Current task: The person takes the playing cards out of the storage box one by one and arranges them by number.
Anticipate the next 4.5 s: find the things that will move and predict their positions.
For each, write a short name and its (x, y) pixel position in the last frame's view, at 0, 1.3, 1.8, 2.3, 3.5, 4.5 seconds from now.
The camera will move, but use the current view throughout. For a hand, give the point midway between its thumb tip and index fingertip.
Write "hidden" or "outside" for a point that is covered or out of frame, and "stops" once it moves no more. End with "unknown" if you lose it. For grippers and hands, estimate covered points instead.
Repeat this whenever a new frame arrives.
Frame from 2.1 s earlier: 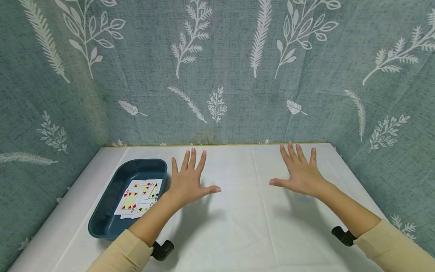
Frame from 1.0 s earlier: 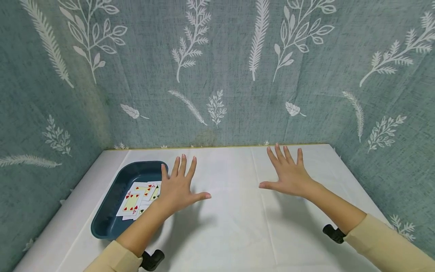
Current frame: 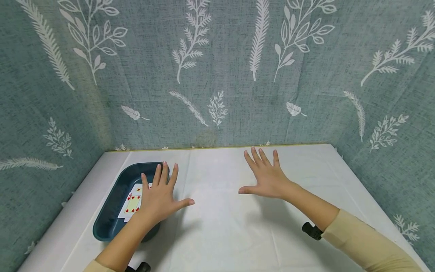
right hand: (237, 169) (195, 187) (174, 195) (157, 199) (148, 207) (155, 206)

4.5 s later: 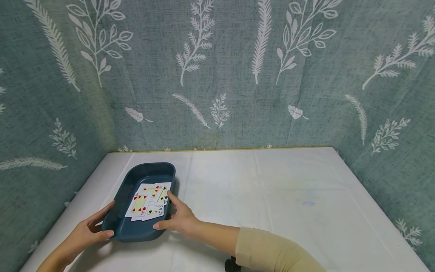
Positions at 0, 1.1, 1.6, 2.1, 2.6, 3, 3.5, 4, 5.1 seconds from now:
dark blue plastic storage box: (141, 201) (151, 200) (157, 200) (163, 201) (171, 200) (178, 200) (184, 200) (190, 199) (205, 197)
four of hearts playing card: (139, 203) (149, 203) (154, 203) (160, 203) (167, 202) (174, 202) (180, 202) (184, 202) (198, 199)
four of hearts playing card: (151, 190) (159, 190) (164, 190) (169, 190) (176, 189) (182, 189) (188, 189) (192, 189) (205, 187)
left hand: (112, 213) (125, 213) (130, 213) (137, 212) (146, 212) (154, 213) (161, 213) (166, 212) (182, 210)
right hand: (158, 206) (169, 206) (174, 205) (182, 205) (190, 205) (197, 205) (204, 205) (209, 204) (224, 202)

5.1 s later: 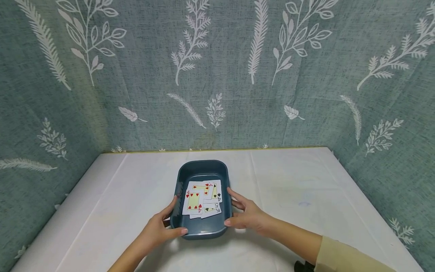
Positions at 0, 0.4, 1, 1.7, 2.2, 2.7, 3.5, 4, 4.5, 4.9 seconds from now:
dark blue plastic storage box: (201, 199) (207, 198) (216, 197) (224, 196) stops
four of hearts playing card: (194, 201) (198, 200) (206, 199) (213, 198) stops
four of hearts playing card: (200, 188) (205, 188) (213, 186) (219, 186) stops
left hand: (178, 211) (184, 210) (193, 209) (199, 207) (200, 207) (199, 205) stops
right hand: (220, 204) (225, 203) (234, 202) (242, 202) (244, 201) (244, 201) (244, 194) (242, 184) (231, 181) (224, 180)

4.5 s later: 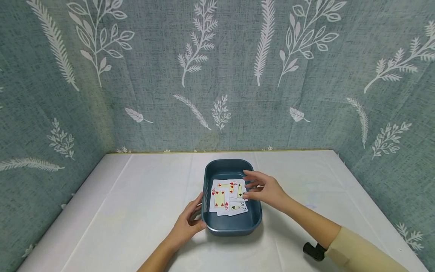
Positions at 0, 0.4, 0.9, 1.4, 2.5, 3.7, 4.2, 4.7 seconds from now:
four of hearts playing card: (220, 199) (220, 199) (220, 199) (220, 199) (219, 199) (232, 176) (245, 166) (257, 160)
right hand: (237, 183) (230, 181) (223, 186) (219, 190) (218, 191) (232, 167) (245, 158) (257, 152)

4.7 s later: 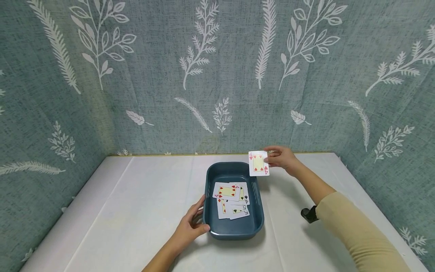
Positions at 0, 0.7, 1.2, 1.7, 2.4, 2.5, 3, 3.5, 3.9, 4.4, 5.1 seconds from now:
four of hearts playing card: (259, 163) (270, 167) (266, 173) stops
right hand: (259, 154) (268, 158) (264, 165) (263, 167) (263, 169) (263, 169) (261, 164) (256, 159) (248, 159) (234, 164) (221, 180)

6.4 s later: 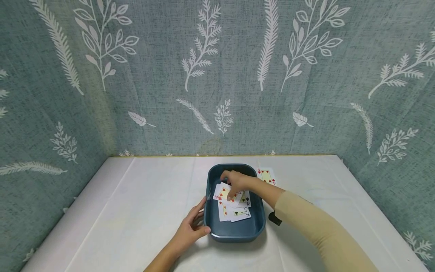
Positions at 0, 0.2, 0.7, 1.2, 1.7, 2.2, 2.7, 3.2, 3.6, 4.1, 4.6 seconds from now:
four of hearts playing card: (228, 194) (230, 193) (231, 190) (230, 184) (234, 176) (244, 171) (257, 168) (269, 167) (278, 167) (286, 167) (287, 172)
right hand: (218, 189) (219, 188) (224, 180) (225, 173) (230, 165) (241, 161) (253, 158) (266, 157) (275, 157) (283, 158) (282, 163)

